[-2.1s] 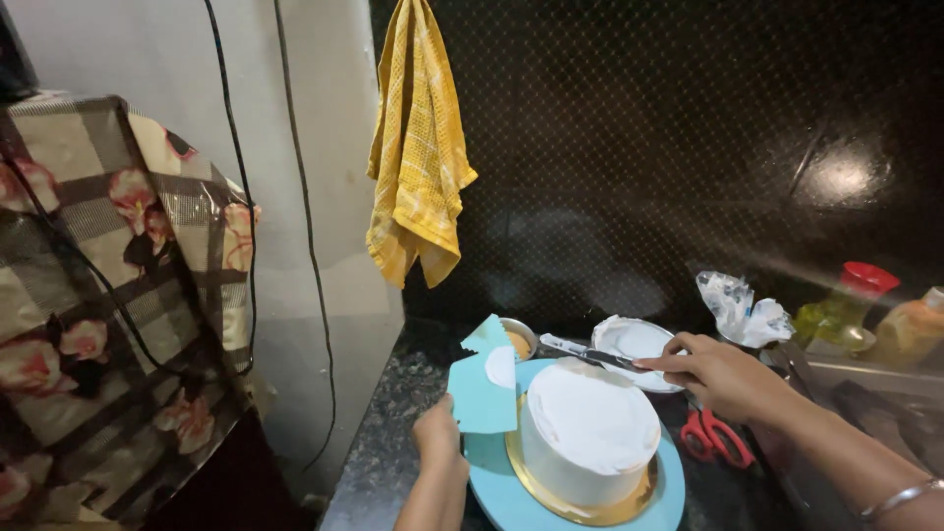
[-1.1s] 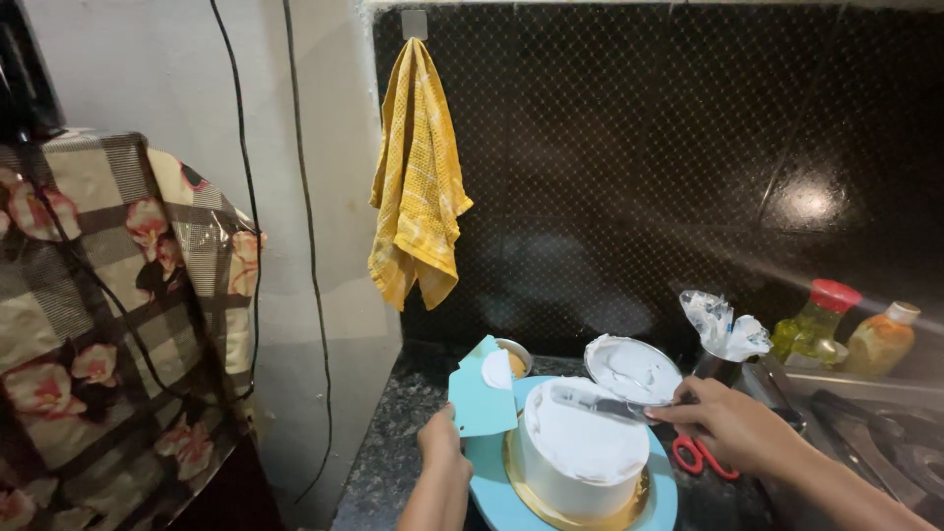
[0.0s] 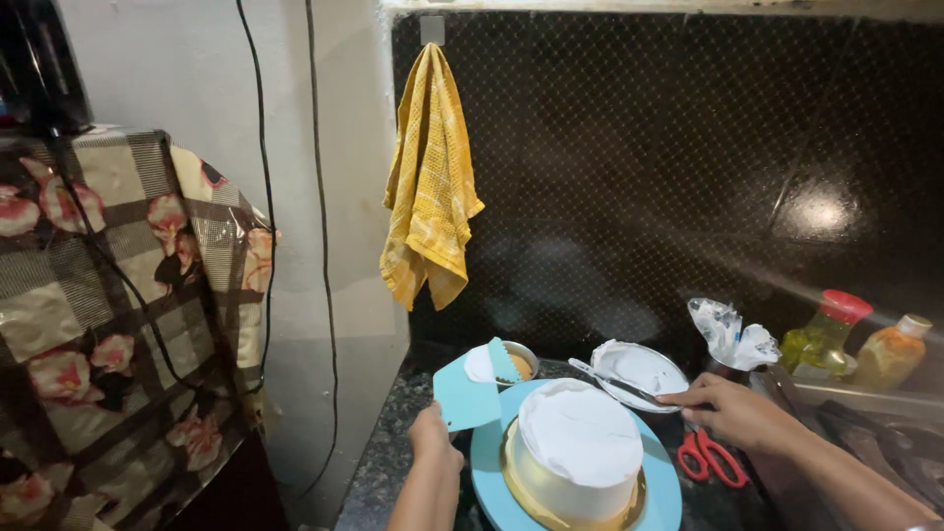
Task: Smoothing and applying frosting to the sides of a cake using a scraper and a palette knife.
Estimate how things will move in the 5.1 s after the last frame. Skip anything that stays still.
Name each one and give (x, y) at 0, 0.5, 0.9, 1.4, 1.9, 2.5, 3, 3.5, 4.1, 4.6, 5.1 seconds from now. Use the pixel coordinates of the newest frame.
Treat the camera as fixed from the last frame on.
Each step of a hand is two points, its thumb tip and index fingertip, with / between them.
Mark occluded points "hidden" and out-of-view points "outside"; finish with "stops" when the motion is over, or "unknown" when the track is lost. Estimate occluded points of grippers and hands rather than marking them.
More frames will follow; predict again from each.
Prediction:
light blue plastic cake scraper: (468, 391) (468, 400) (473, 391) (515, 356) (471, 370) (465, 387) stops
black-handled palette knife: (649, 398) (639, 407) (632, 428) (575, 361) (643, 387) (637, 393) (635, 399) (636, 401) (642, 393) (628, 406) (641, 406)
left hand: (436, 402)/(445, 403) (437, 412)/(445, 419) (441, 402)/(449, 402) (484, 360)/(492, 359) (445, 388)/(457, 386) (445, 414)/(456, 411) (441, 405)/(450, 402) stops
right hand: (684, 417)/(659, 401) (677, 426)/(650, 411) (682, 440)/(649, 426) (616, 392)/(583, 364) (682, 410)/(652, 388) (677, 413)/(649, 396) (674, 418)/(645, 400) (672, 419)/(644, 402) (675, 413)/(648, 395) (664, 425)/(636, 409) (676, 429)/(649, 410)

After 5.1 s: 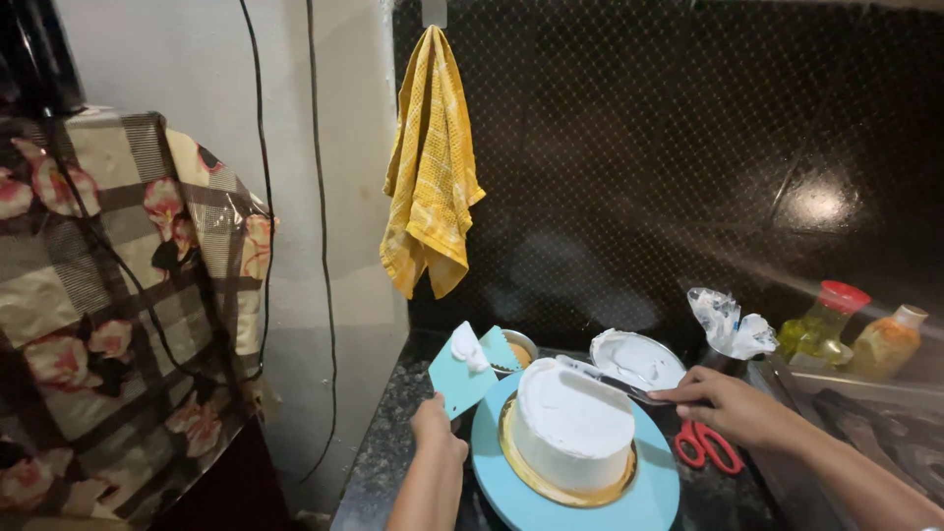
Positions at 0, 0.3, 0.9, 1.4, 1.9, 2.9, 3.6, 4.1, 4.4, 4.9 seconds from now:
light blue plastic cake scraper: (462, 372) (480, 355) (513, 332) (465, 353) (468, 367) (463, 359) (468, 356) (469, 356) (462, 351) (473, 304)
black-handled palette knife: (640, 394) (609, 348) (581, 353) (643, 372) (633, 365) (643, 374) stops
left hand: (440, 393)/(450, 392) (447, 370)/(461, 375) (481, 343)/(492, 347) (445, 374)/(454, 369) (446, 386)/(458, 383) (440, 383)/(448, 382) (444, 377)/(454, 375) (448, 377)/(458, 374) (442, 373)/(450, 374) (450, 329)/(462, 326)
right hand: (675, 417)/(648, 397) (655, 381)/(630, 360) (630, 385)/(599, 360) (682, 395)/(658, 374) (672, 385)/(645, 367) (677, 392)/(654, 376) stops

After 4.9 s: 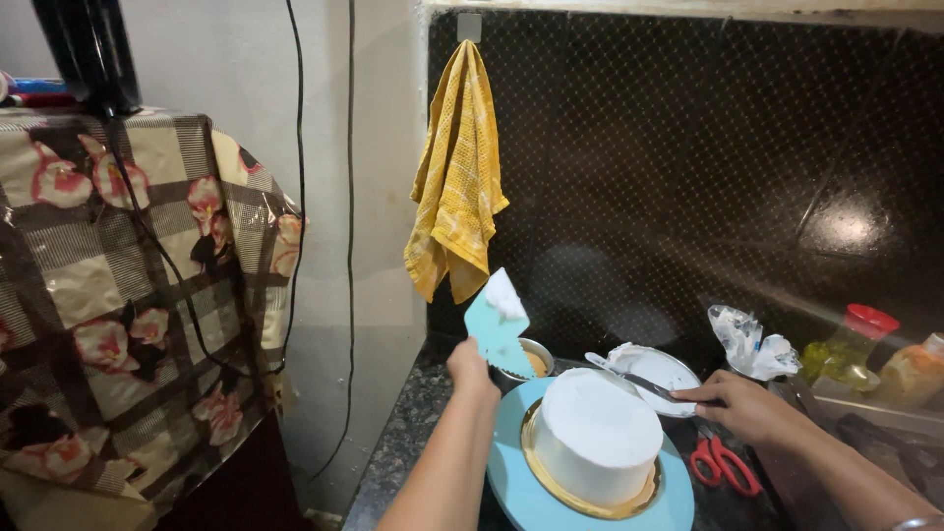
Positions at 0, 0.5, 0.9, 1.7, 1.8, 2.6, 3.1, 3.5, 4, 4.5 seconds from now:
light blue plastic cake scraper: (496, 313) (518, 282) (522, 281) (569, 295) (569, 296) (536, 282) (532, 293) (533, 300) (531, 301) (541, 318)
black-handled palette knife: (662, 392) (659, 402) (651, 422) (605, 293) (605, 296) (653, 373) (637, 388) (638, 382) (634, 412) (695, 334)
left hand: (472, 336)/(483, 333) (492, 302)/(502, 306) (494, 301)/(503, 304) (539, 309)/(558, 307) (538, 308)/(555, 306) (508, 300)/(526, 297) (503, 311)/(521, 309) (505, 316)/(523, 315) (503, 318)/(522, 317) (515, 337)/(531, 330)
right hand: (697, 412)/(672, 396) (696, 423)/(669, 406) (701, 443)/(662, 422) (641, 330)/(621, 302) (646, 333)/(623, 305) (692, 388)/(664, 373) (667, 399)/(640, 388) (667, 393)/(643, 383) (676, 420)/(644, 409) (730, 362)/(704, 347)

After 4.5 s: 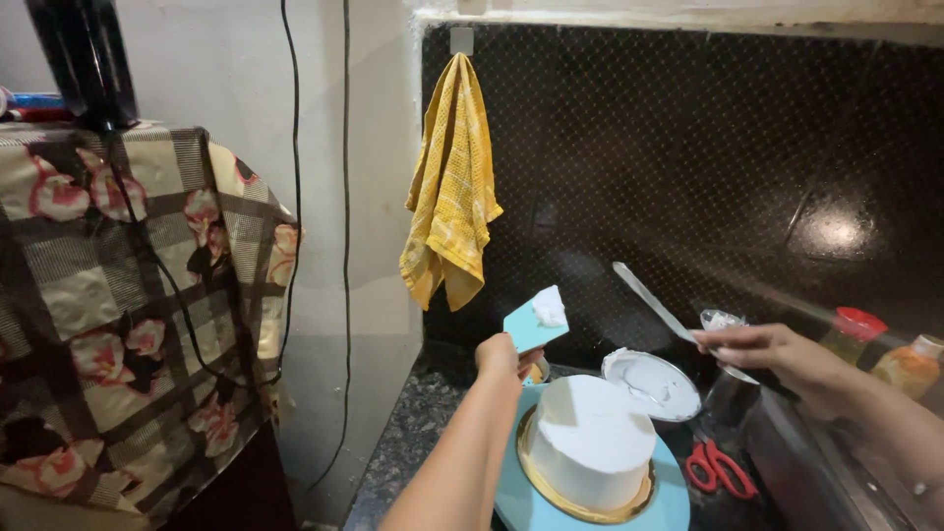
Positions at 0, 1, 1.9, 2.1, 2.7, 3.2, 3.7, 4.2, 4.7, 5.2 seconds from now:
light blue plastic cake scraper: (535, 320) (533, 290) (498, 355) (500, 365) (489, 381) (477, 389) (489, 389) (473, 368) (462, 372) (445, 395)
black-handled palette knife: (686, 333) (658, 361) (654, 395) (655, 392) (648, 378) (651, 367) (640, 360) (622, 357) (629, 354) (631, 353)
left hand: (509, 340)/(526, 333) (509, 308)/(522, 308) (476, 374)/(488, 377) (476, 384)/(487, 386) (468, 402)/(476, 402) (463, 413)/(473, 420) (463, 398)/(473, 412) (454, 390)/(469, 393) (450, 395)/(463, 396) (435, 424)/(448, 426)
right hand: (719, 361)/(695, 347) (700, 374)/(670, 358) (685, 413)/(664, 396) (686, 414)/(666, 396) (675, 398)/(657, 383) (679, 386)/(660, 374) (672, 380)/(651, 367) (653, 377)/(635, 366) (659, 371)/(643, 363) (661, 371)/(643, 361)

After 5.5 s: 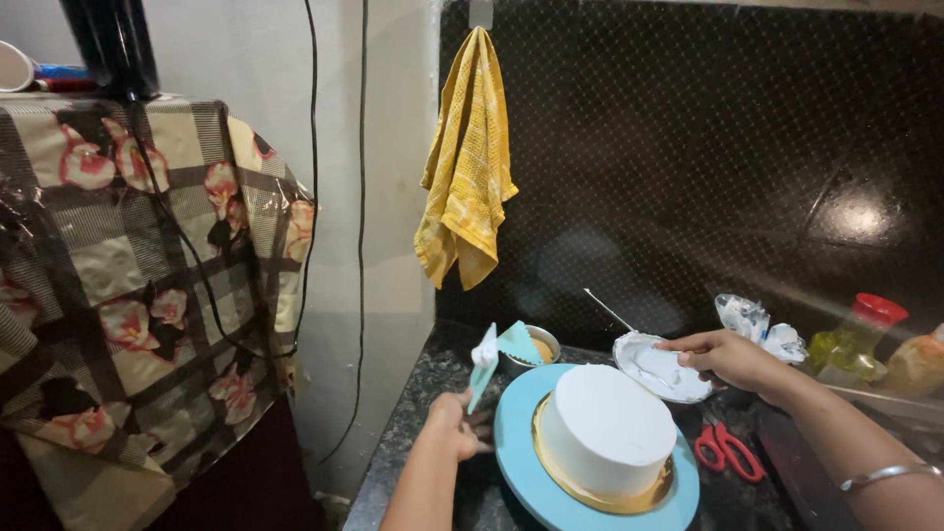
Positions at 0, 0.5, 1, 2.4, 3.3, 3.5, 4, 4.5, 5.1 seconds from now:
light blue plastic cake scraper: (482, 369) (461, 387) (479, 362) (538, 305) (505, 371) (511, 378) (480, 356) stops
black-handled palette knife: (646, 341) (641, 342) (640, 342) (651, 328) (695, 374) (701, 389) (647, 382) (566, 352) (541, 365)
white frosted cake on gold board: (608, 435) (603, 429) (601, 430) (604, 435) (599, 431) (596, 433) (592, 442) (582, 449) (578, 457)
light blue cake turntable: (596, 450) (592, 450) (594, 452) (593, 456) (590, 463) (585, 463) (580, 466) (573, 469) (570, 478)
left hand: (468, 391)/(484, 395) (444, 410)/(462, 406) (453, 377)/(465, 379) (502, 294)/(520, 300) (476, 379)/(481, 388) (484, 388)/(489, 404) (459, 376)/(465, 377) stops
right hand: (682, 361)/(661, 351) (678, 361)/(657, 353) (673, 359)/(652, 348) (678, 336)/(662, 319) (715, 366)/(693, 382) (713, 376)/(693, 388) (671, 375)/(643, 381) (588, 345)/(566, 370) (552, 366)/(562, 355)

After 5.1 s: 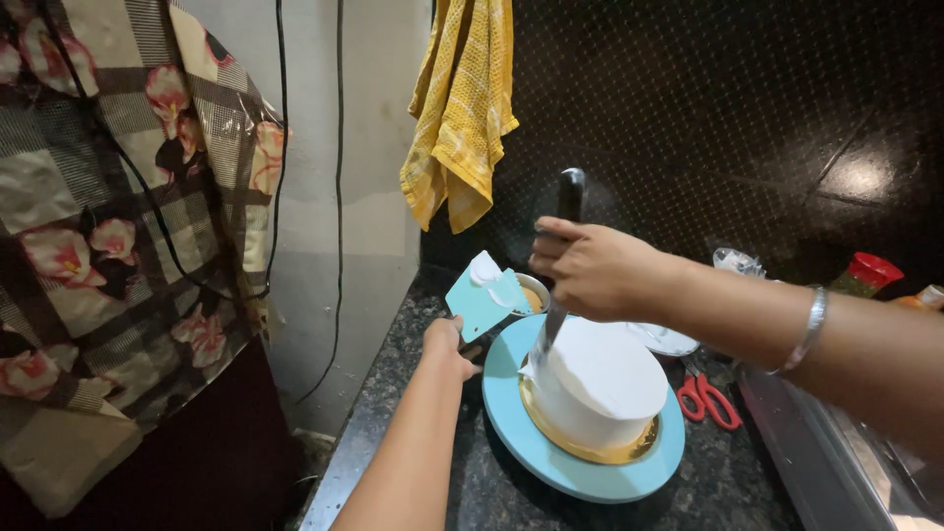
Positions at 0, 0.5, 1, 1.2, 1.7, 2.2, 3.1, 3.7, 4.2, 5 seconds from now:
light blue plastic cake scraper: (481, 296) (482, 298) (487, 300) (488, 301) (492, 300) (495, 309) (486, 279) (485, 272) (446, 284) (449, 291)
black-handled palette knife: (558, 299) (543, 298) (542, 310) (549, 297) (558, 306) (546, 334) (622, 313) (691, 230) (689, 229) (684, 243)
white frosted cake on gold board: (596, 389) (596, 389) (596, 389) (596, 389) (596, 389) (596, 389) (604, 397) (600, 386) (587, 372) (584, 359)
light blue cake turntable: (583, 410) (583, 410) (583, 410) (583, 410) (583, 410) (583, 410) (595, 419) (592, 409) (583, 397) (583, 391)
left hand: (460, 317)/(469, 315) (461, 319)/(471, 319) (465, 319)/(473, 320) (465, 319)/(478, 322) (469, 319)/(480, 323) (471, 323)/(480, 324) (467, 300)/(477, 297) (462, 294)/(471, 293) (431, 307)/(441, 306) (432, 313)/(440, 310)
right hand: (570, 300)/(580, 290) (542, 296)/(562, 288) (554, 311)/(562, 303) (551, 295)/(567, 289) (556, 300)/(571, 293) (563, 341)/(579, 328) (655, 311)/(625, 321) (707, 229)/(687, 228) (699, 224)/(678, 224) (688, 236)/(670, 240)

